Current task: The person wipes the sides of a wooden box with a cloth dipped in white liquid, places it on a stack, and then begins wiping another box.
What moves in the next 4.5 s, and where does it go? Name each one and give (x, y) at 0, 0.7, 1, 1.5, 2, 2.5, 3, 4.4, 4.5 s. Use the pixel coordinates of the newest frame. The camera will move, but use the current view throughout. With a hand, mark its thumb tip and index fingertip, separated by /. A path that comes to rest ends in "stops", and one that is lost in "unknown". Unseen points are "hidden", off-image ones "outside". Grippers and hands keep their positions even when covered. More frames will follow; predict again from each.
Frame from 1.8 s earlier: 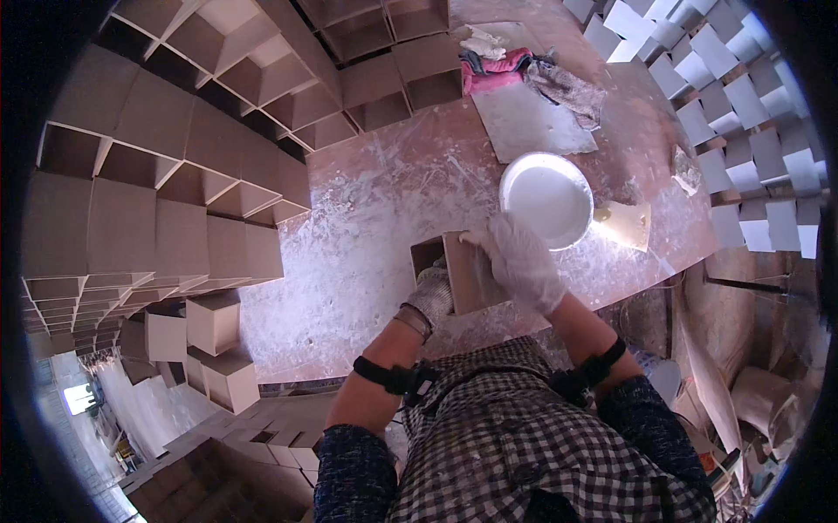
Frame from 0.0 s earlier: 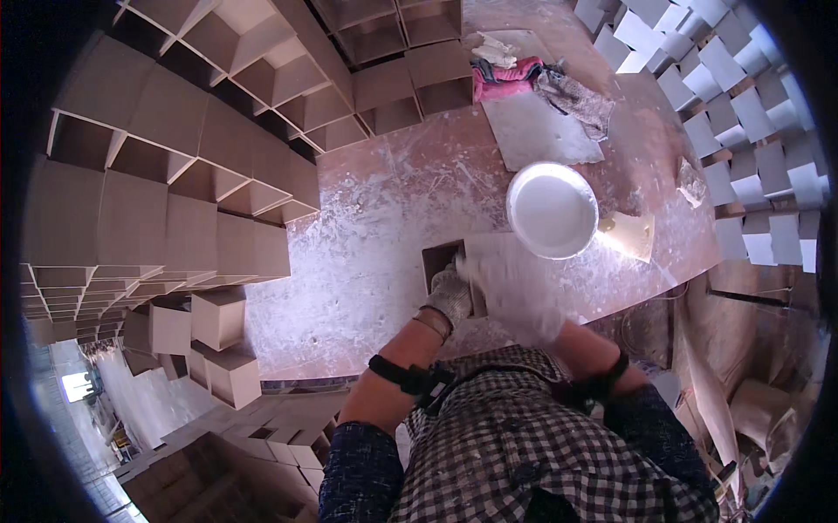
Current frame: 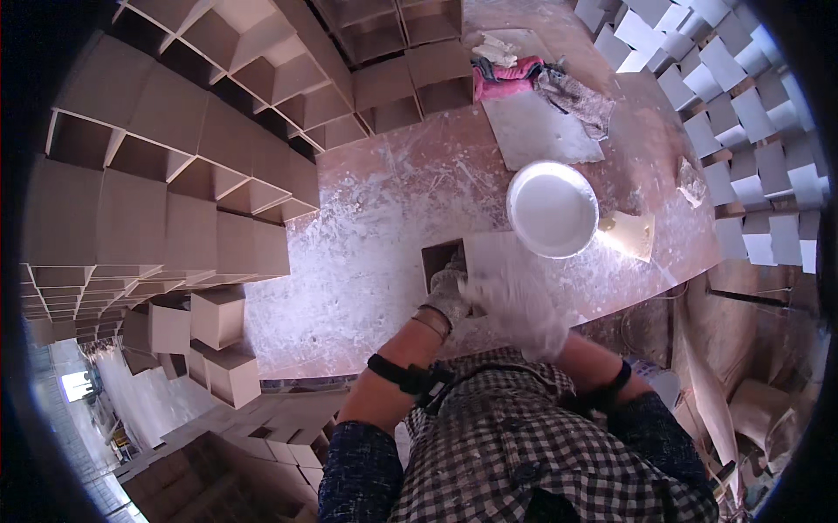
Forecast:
white wiping cloth: (474, 290) (486, 273) (499, 307) (497, 240) (503, 231) (491, 276) (489, 345) (506, 326) (510, 316)
left hand: (481, 273)/(472, 255) (483, 284)/(471, 259) (486, 289)/(473, 262) (481, 273)/(472, 259) (479, 283)/(467, 261) (463, 271)/(466, 262) (471, 274)/(467, 261) unknown
right hand: (482, 296)/(463, 280) (486, 288)/(475, 288) (504, 310)/(487, 302) (507, 254)/(495, 242) (515, 250)/(499, 232) (503, 295)/(480, 283) (506, 345)/(481, 338) (511, 337)/(503, 324) (513, 330)/(508, 316)

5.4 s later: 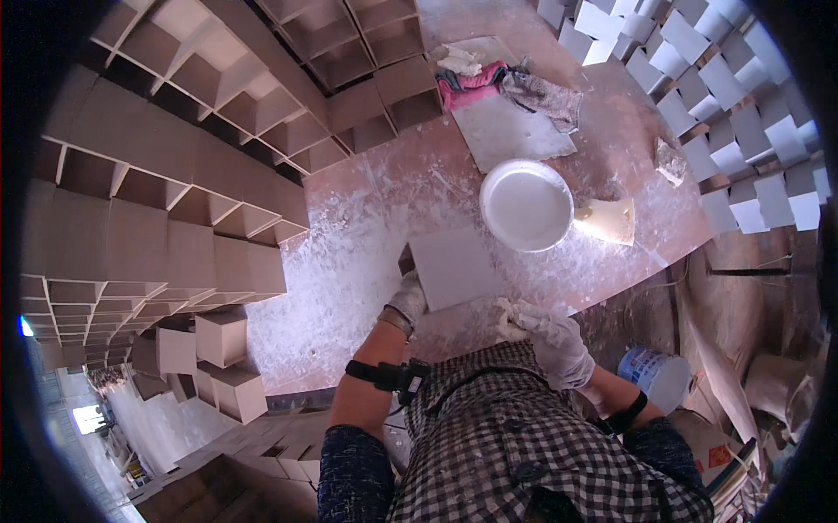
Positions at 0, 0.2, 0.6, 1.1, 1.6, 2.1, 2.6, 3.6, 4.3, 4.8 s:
white wiping cloth: (511, 320) (526, 307) (487, 272) (469, 290) (483, 280) (478, 286) (460, 240) (464, 272) (455, 226) (507, 246)
right hand: (524, 336)/(512, 317) (533, 320)/(524, 303) (502, 283)/(489, 261) (473, 303)/(463, 290) (482, 285)/(477, 283) (481, 287)/(471, 281) (467, 256)/(456, 251) (472, 282)/(461, 274) (468, 245)/(450, 223) (506, 258)/(495, 236)

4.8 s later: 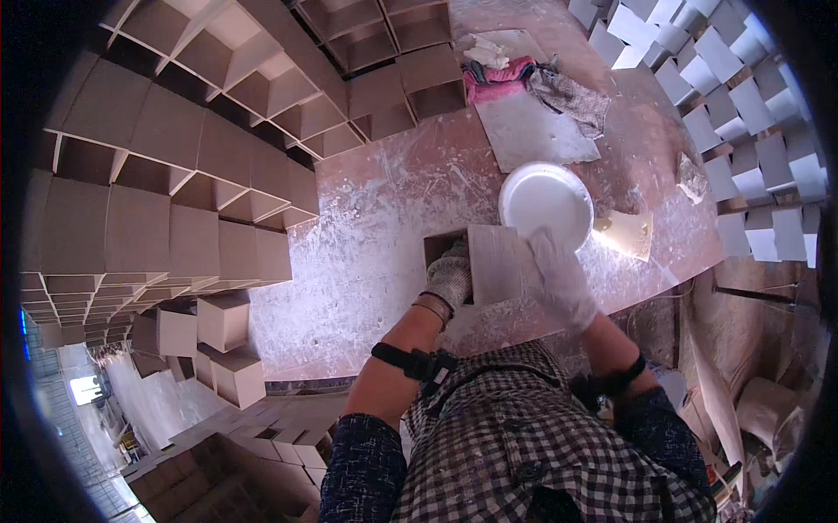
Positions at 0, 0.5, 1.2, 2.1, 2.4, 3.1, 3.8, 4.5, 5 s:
white wiping cloth: (524, 251) (505, 308) (510, 291) (493, 280) (508, 249) (471, 239) (460, 333) (492, 282) (489, 232)
left hand: (487, 260)/(476, 248) (479, 260)/(474, 248) (474, 263)/(468, 249) (452, 263)/(454, 251) (466, 253)/(469, 248) (475, 257)/(473, 249) (485, 269)/(474, 244) (473, 255)/(473, 243) (461, 246)/(465, 242)
right hand: (522, 263)/(512, 240) (515, 318)/(504, 305) (518, 304)/(503, 288) (497, 288)/(489, 280) (511, 269)/(507, 259) (483, 244)/(468, 234) (490, 340)/(478, 335) (504, 296)/(494, 280) (503, 250)/(489, 230)

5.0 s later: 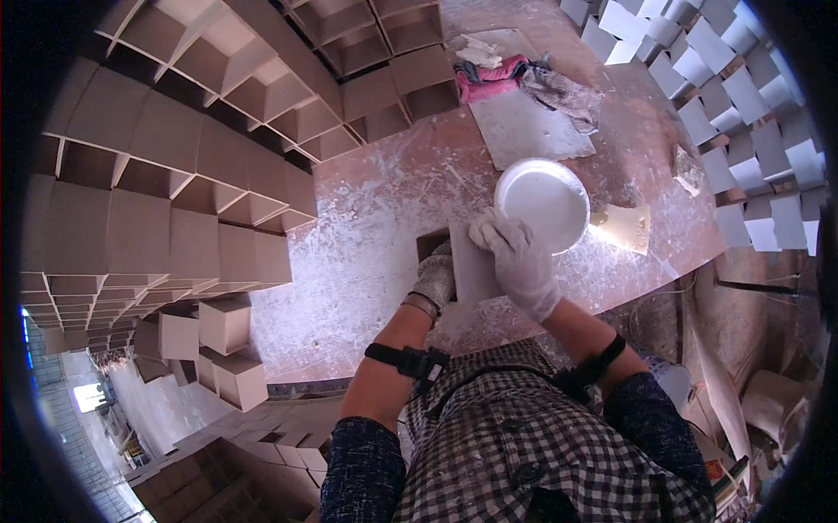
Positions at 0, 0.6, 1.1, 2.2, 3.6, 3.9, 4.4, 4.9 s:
white wiping cloth: (483, 230) (498, 226) (520, 319) (554, 224) (578, 253) (567, 301) (489, 290) (486, 275)
left hand: (458, 246)/(462, 242) (455, 247)/(460, 240) (453, 248)/(452, 244) (448, 261)/(451, 259) (445, 256)/(451, 253) (446, 258)/(453, 255) (457, 260)/(457, 252) (446, 245)/(463, 251)
right hand: (497, 248)/(483, 228) (505, 241)/(502, 225) (530, 333)/(521, 319) (553, 225)/(552, 226) (584, 244)/(572, 237) (572, 287)/(561, 282) (493, 292)/(485, 277) (492, 278)/(482, 268)

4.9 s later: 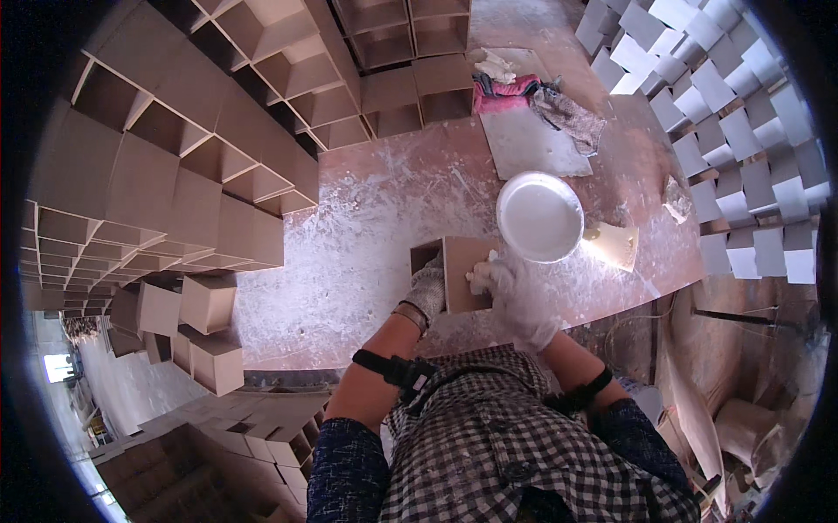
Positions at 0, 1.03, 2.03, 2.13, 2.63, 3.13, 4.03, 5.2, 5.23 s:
white wiping cloth: (483, 276) (466, 278) (447, 267) (465, 230) (520, 251) (489, 332) (479, 253) (450, 244) (444, 255)
left hand: (444, 245)/(457, 254) (444, 252)/(448, 253) (475, 286)/(470, 270) (481, 276)/(472, 257) (468, 272)/(460, 259) (461, 271)/(455, 257) (456, 268)/(458, 256) (474, 282)/(464, 260) (468, 285)/(461, 261)
right hand: (488, 279)/(480, 268) (476, 286)/(465, 276) (465, 285)/(450, 272) (466, 244)/(451, 232) (511, 267)/(506, 255) (504, 338)/(493, 325) (486, 272)/(476, 266) (457, 273)/(457, 257) (455, 269)/(455, 253)

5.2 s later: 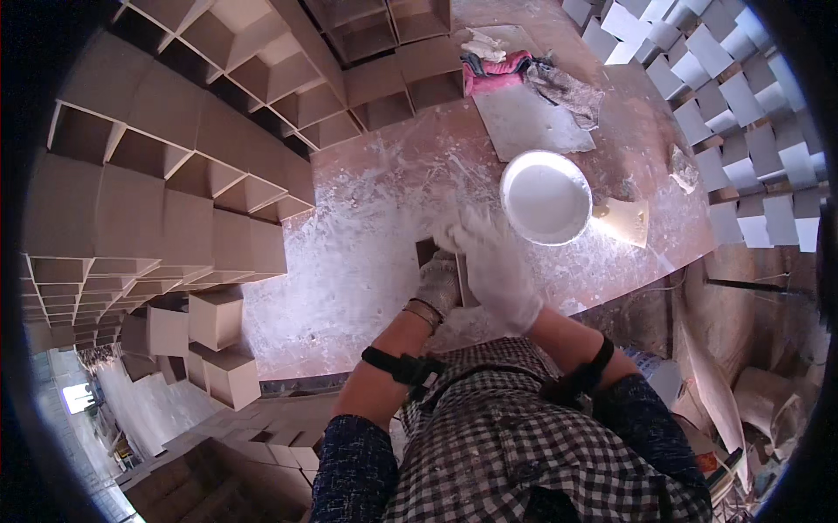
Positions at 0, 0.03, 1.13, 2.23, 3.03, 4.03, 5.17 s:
open wooden box: (466, 268) (463, 269) (454, 270) (462, 267) (447, 256) (412, 256) hidden
white wiping cloth: (449, 237) (445, 249) (480, 251) (495, 231) (538, 277) (416, 225) (498, 229)
left hand: (479, 270)/(468, 248) (474, 274)/(464, 249) (449, 258)/(453, 250) (463, 257)/(460, 248) (437, 257)/(441, 247) (412, 254)/(407, 237) unknown
right hand: (460, 266)/(459, 249) (458, 262)/(456, 245) (493, 265)/(478, 242) (522, 243)/(500, 221) (537, 290)/(536, 258) (439, 246)/(414, 235) (480, 241)/(476, 230)

